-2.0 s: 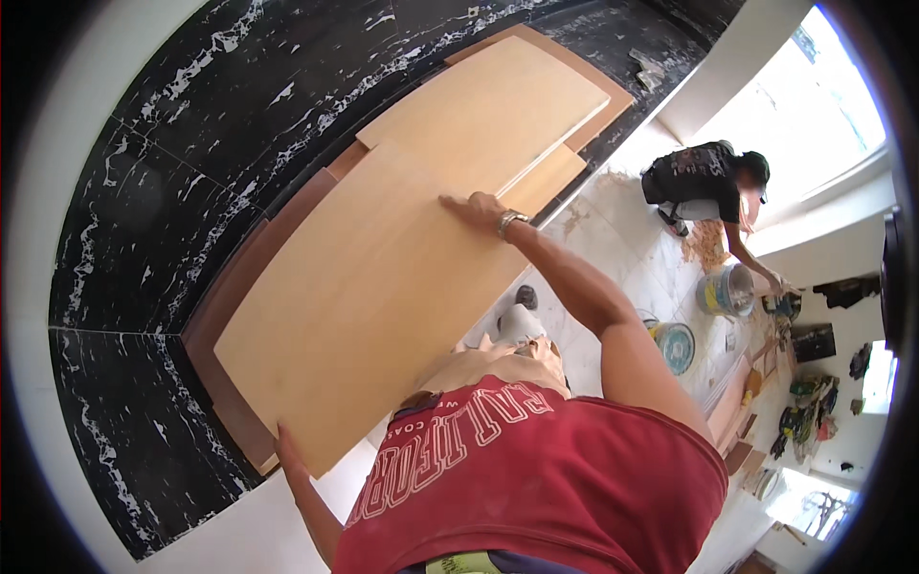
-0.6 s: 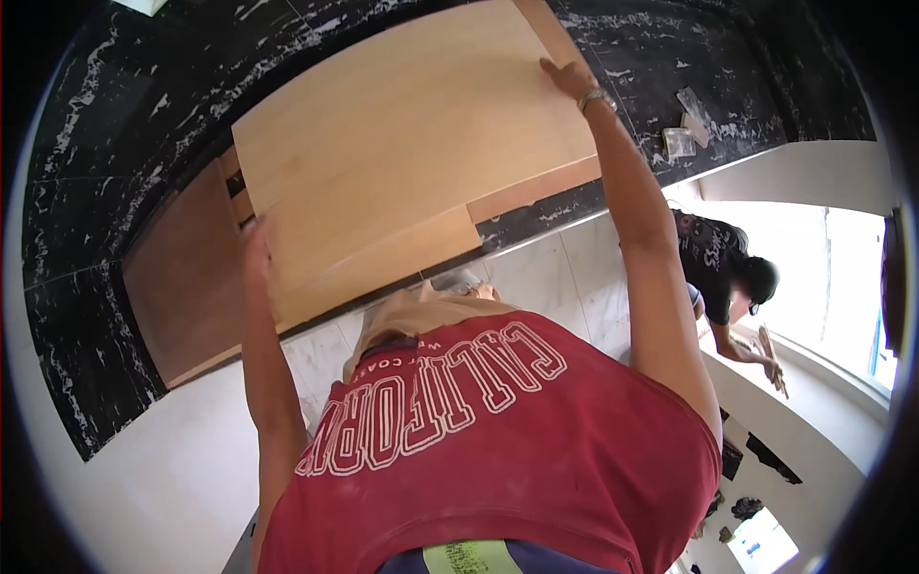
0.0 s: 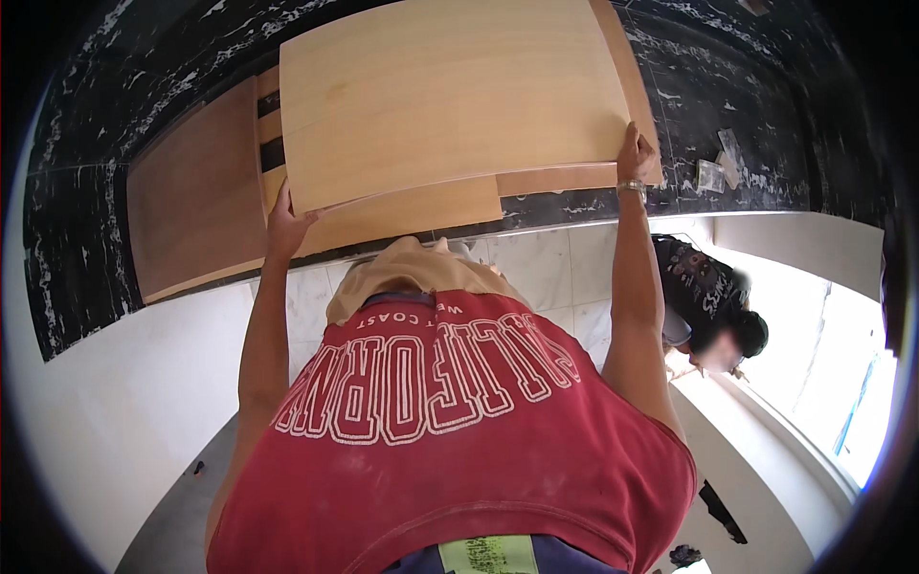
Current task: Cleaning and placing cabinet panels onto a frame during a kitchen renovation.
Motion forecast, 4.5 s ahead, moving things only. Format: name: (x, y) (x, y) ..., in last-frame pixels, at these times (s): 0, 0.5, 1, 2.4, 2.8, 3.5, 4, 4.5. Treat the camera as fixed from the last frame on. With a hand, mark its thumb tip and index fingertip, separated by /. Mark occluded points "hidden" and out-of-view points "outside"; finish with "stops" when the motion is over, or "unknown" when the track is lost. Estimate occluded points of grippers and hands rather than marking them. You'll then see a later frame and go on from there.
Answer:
large light plywood panel: (452, 89) (437, 82) (436, 86) (466, 101) (468, 106) (457, 102) (447, 103) (458, 106)
left hand: (323, 205)/(296, 171) (298, 185)/(304, 173) (325, 200)/(300, 176) (320, 197)/(302, 179) (320, 205)/(295, 181) (325, 199)/(295, 175) (297, 191)/(297, 188) (325, 216)/(294, 187)
right hand: (628, 119)/(625, 137) (632, 114)/(624, 131) (626, 122)/(617, 128) (639, 135)/(628, 133) (647, 130)/(631, 129) (659, 137)/(637, 131) (651, 131)/(637, 129) (643, 141)/(640, 138)

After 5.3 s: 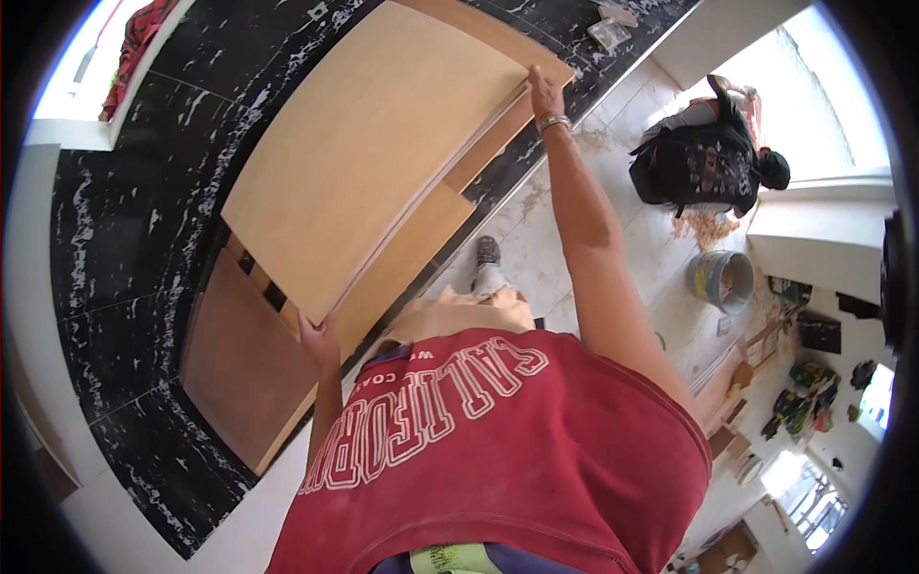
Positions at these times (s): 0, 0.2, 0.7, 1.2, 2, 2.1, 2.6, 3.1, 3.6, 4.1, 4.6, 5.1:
straw broom with wooden handle: (740, 382) (740, 382) (740, 382) (740, 382) (740, 382) (740, 382) (740, 382) (740, 382) (740, 382) (704, 424) (761, 353) (701, 433)
left hand: (332, 311)/(299, 302) (312, 292)/(275, 277) (369, 209)/(340, 171) (464, 330)/(460, 326) (656, 491)/(657, 483) (671, 491)/(670, 484) (652, 476)/(648, 474) (671, 475)/(668, 474) (679, 437)/(672, 433) (666, 432)/(666, 423) (667, 432)/(667, 426) (661, 439)/(663, 433)
right hand: (531, 68)/(528, 73) (552, 131)/(543, 135) (518, 481)/(514, 482) (489, 487)/(485, 484) (558, 539)/(556, 538) (565, 544)/(563, 543) (679, 527)/(679, 526) (711, 484)/(709, 484) (697, 409)/(699, 408) (716, 446)/(718, 443) (760, 386)/(760, 389) (723, 443)/(725, 440)

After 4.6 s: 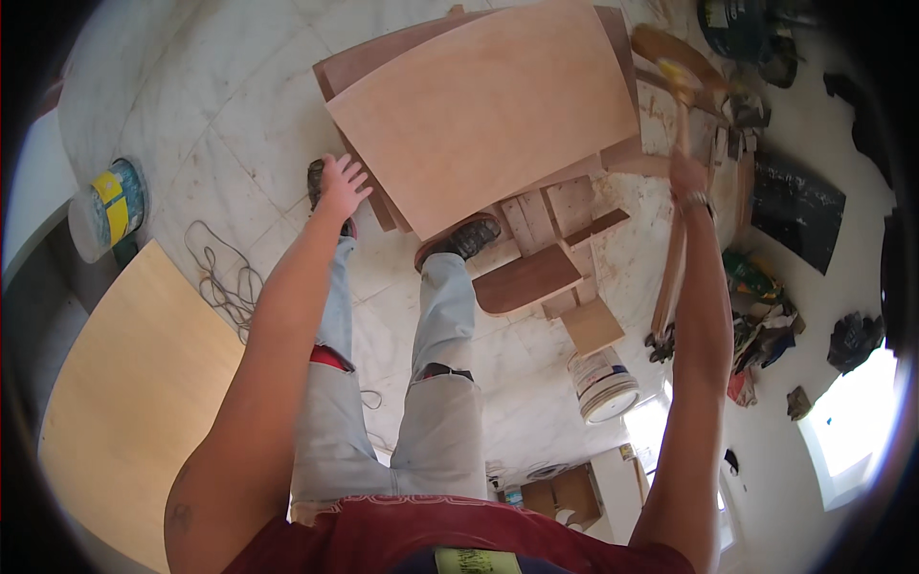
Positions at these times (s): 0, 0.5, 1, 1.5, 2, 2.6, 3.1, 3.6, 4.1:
small plywood panel: (488, 115) (488, 115) (485, 117) (499, 113) (502, 112) (526, 116) (488, 121) (490, 117) (504, 119)
straw broom with wooden handle: (679, 80) (408, 159) (553, 211) (690, 150) (530, 94) (742, 89) (699, 210) (369, 41) (774, 113)
left hand: (331, 147)/(355, 149) (315, 165)/(343, 165) (363, 141)/(364, 146) (353, 128)/(349, 133) (349, 143)/(343, 136) (368, 154)/(362, 134) (363, 165)/(361, 153) (383, 160)/(380, 145) (389, 161)/(387, 149)
right hand: (674, 148)/(674, 167) (512, 261)/(525, 257) (638, 339)/(644, 336) (747, 224)/(751, 228) (661, 162)/(665, 160) (733, 105)/(740, 101) (749, 271)/(758, 267) (643, 79)/(642, 73) (794, 190)/(804, 202)

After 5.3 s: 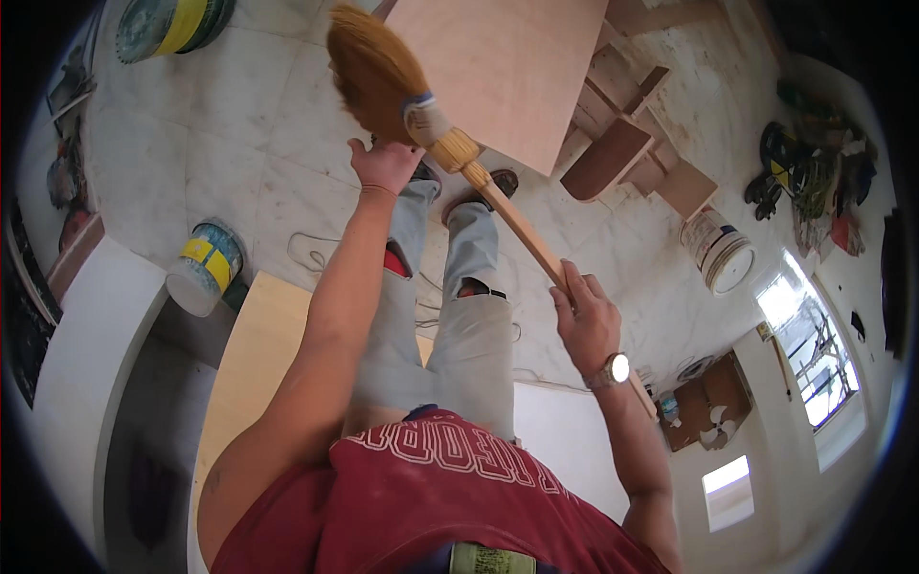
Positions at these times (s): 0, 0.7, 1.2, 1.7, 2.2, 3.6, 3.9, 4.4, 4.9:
small plywood panel: (495, 65) outside outside (465, 15) (381, 57) (405, 44) (403, 61) (411, 81) (218, 334)
straw broom with wooden handle: (431, 126) (673, 302) (641, 286) (691, 282) (349, 17) (641, 48) outside (659, 95) outside
left hand: (347, 133)/(394, 104) outside outside (306, 93)/(301, 56) (234, 150)/(291, 113) (289, 121)/(299, 120) (307, 127)/(300, 117) (362, 174)/(351, 159) (221, 413)/(217, 389)
right hand: (566, 299)/(574, 269) (611, 397)/(618, 391) (582, 375)/(590, 366) (611, 378)/(609, 369) (518, 113)/(517, 108) (701, 120)/(701, 113) (683, 75)/(679, 74) (697, 188)/(698, 192) (462, 148)/(465, 138)

